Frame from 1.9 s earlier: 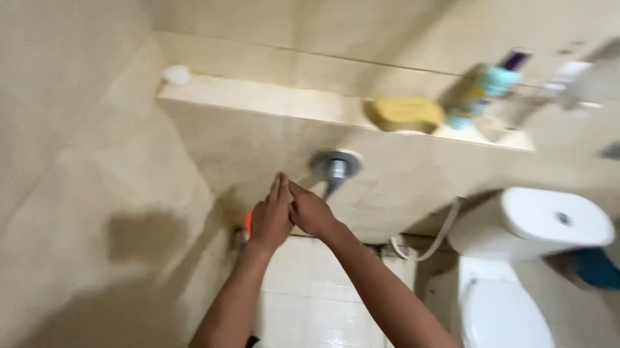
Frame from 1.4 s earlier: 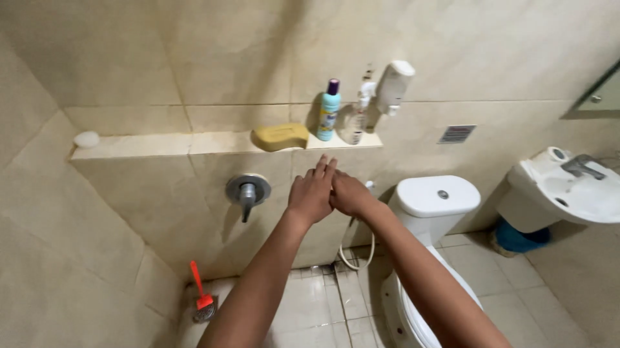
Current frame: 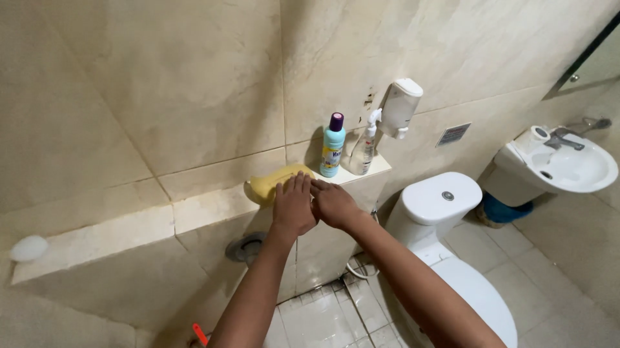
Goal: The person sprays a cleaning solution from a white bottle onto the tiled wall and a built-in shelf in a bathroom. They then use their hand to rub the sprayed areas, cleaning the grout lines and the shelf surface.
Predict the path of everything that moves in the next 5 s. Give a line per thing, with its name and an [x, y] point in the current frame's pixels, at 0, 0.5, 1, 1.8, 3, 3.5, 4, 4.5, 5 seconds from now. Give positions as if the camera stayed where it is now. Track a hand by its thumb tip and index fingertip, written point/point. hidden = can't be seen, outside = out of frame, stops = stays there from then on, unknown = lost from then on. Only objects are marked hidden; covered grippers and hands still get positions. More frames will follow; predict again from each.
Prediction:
clear spray bottle with white trigger: [365, 147] [365, 147] [365, 147] [365, 147] [355, 146] [369, 155] [403, 178] [340, 168] [325, 169]
turquoise bottle with purple cap: [332, 147] [332, 147] [332, 147] [332, 147] [327, 147] [342, 143] [368, 138] [376, 142] [376, 142]
yellow sponge: [278, 183] [278, 183] [278, 183] [278, 183] [278, 183] [278, 183] [278, 183] [278, 183] [280, 198]
left hand: [312, 207]/[305, 173] [308, 202]/[297, 173] [303, 200]/[293, 172] [368, 149]/[373, 113] [347, 160]/[335, 133] [352, 154]/[335, 127] [378, 148]/[357, 124] [325, 163]/[318, 154] [317, 202]/[292, 173]
right hand: [312, 204]/[309, 187] [307, 204]/[299, 175] [303, 201]/[298, 175] [369, 145]/[380, 110] [362, 139]/[372, 115] [370, 150]/[387, 120] [407, 169]/[422, 138] [342, 165]/[343, 132] [323, 155]/[324, 134]

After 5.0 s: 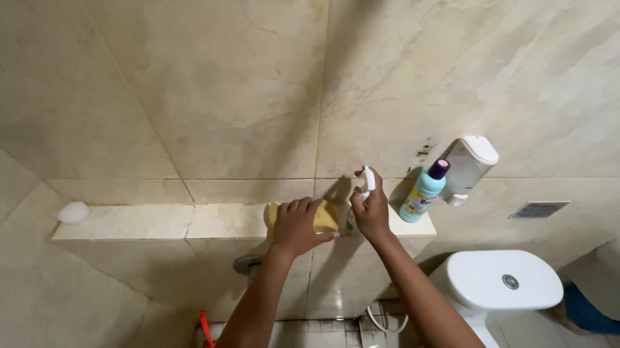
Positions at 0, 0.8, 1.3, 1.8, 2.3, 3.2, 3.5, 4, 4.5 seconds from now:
clear spray bottle with white trigger: [359, 201] [355, 199] [357, 201] [356, 201] [357, 198] [362, 217] [377, 233] [377, 237] [393, 241]
yellow sponge: [302, 217] [264, 209] [263, 207] [264, 206] [256, 209] stops
left hand: [336, 236]/[320, 198] [302, 215]/[301, 202] [303, 209]/[300, 201] [311, 203]/[309, 200] [321, 201]/[318, 201] [322, 210]/[326, 181] [322, 208]/[326, 180] stops
right hand: [355, 190]/[364, 168] [352, 189]/[363, 166] [357, 191]/[372, 171] [357, 191]/[370, 170] [354, 191]/[371, 169] [352, 194]/[363, 200] [367, 205]/[377, 213] [372, 209]/[379, 220] [387, 215]/[395, 223]

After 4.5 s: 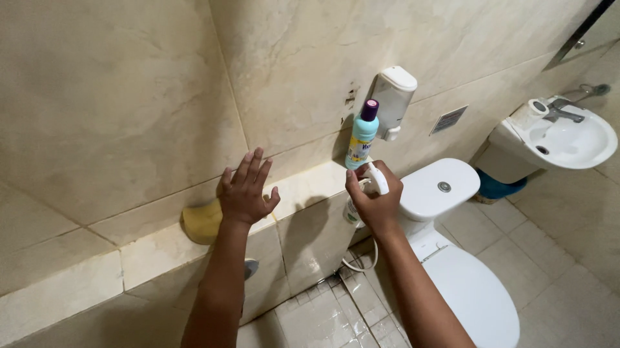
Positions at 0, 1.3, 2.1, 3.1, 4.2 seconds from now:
clear spray bottle with white trigger: [363, 194] [339, 206] [356, 182] [332, 197] [363, 176]
right hand: [348, 172]/[358, 176] [328, 193]/[341, 200] [338, 171]/[350, 178] [316, 190]/[332, 196] [344, 163]/[358, 167]

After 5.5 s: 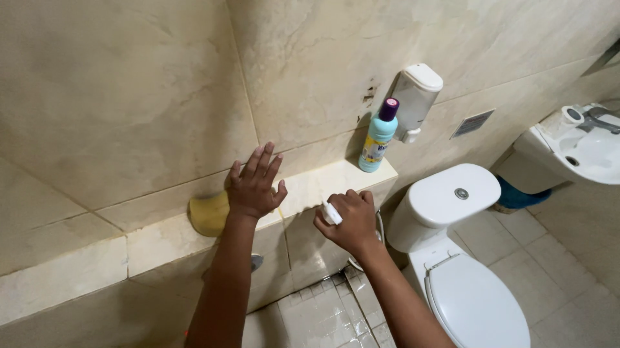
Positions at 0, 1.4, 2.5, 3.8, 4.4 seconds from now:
clear spray bottle with white trigger: [331, 215] [376, 204] [359, 208] [351, 164] [350, 163]
right hand: [319, 211]/[332, 209] [360, 196]/[370, 201] [345, 201]/[353, 205] [347, 145]/[346, 139] [348, 144]/[345, 136]

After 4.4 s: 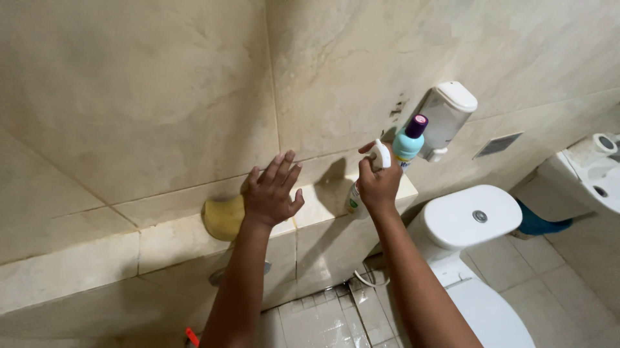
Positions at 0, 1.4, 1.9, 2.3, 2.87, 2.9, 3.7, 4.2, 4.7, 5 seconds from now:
clear spray bottle with white trigger: [367, 179] [365, 177] [363, 176] [364, 180] [388, 193] [389, 194] [380, 206] [355, 199] [363, 201] [367, 196]
right hand: [366, 159]/[364, 151] [368, 158]/[365, 148] [366, 158]/[363, 147] [363, 159]/[365, 150] [361, 169]/[382, 180] [362, 169]/[383, 178] [358, 186]/[373, 196] [336, 188]/[349, 187] [347, 192]/[364, 199] [350, 185]/[365, 185]

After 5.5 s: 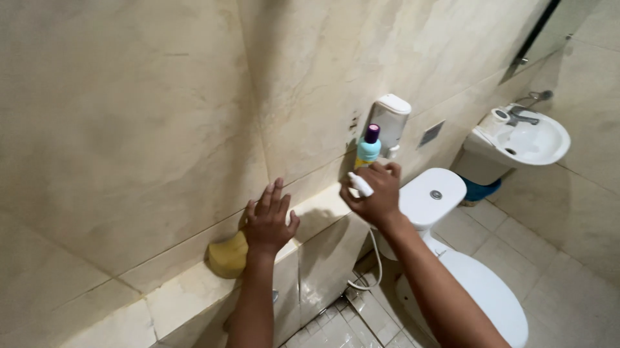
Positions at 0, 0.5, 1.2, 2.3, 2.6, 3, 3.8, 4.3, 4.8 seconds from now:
clear spray bottle with white trigger: [359, 188] [364, 193] [389, 200] [342, 217] [333, 204] [359, 188] [340, 220] [301, 229] [385, 219]
yellow sponge: [232, 255] [232, 255] [232, 255] [232, 255] [232, 255] [232, 255] [232, 255] [262, 243] [330, 203]
left hand: [293, 211]/[285, 195] [294, 212]/[286, 197] [295, 212]/[288, 197] [295, 212]/[288, 198] [295, 212]/[288, 197] [294, 212]/[287, 197] [299, 228]/[289, 202] [266, 265]/[255, 237] [332, 221]/[327, 196]
right hand: [344, 184]/[352, 184] [347, 189]/[360, 195] [374, 187]/[382, 193] [328, 215]/[342, 217] [318, 201]/[331, 204] [344, 185]/[354, 189] [326, 212]/[336, 217] [285, 224]/[290, 221] [370, 214]/[375, 210]

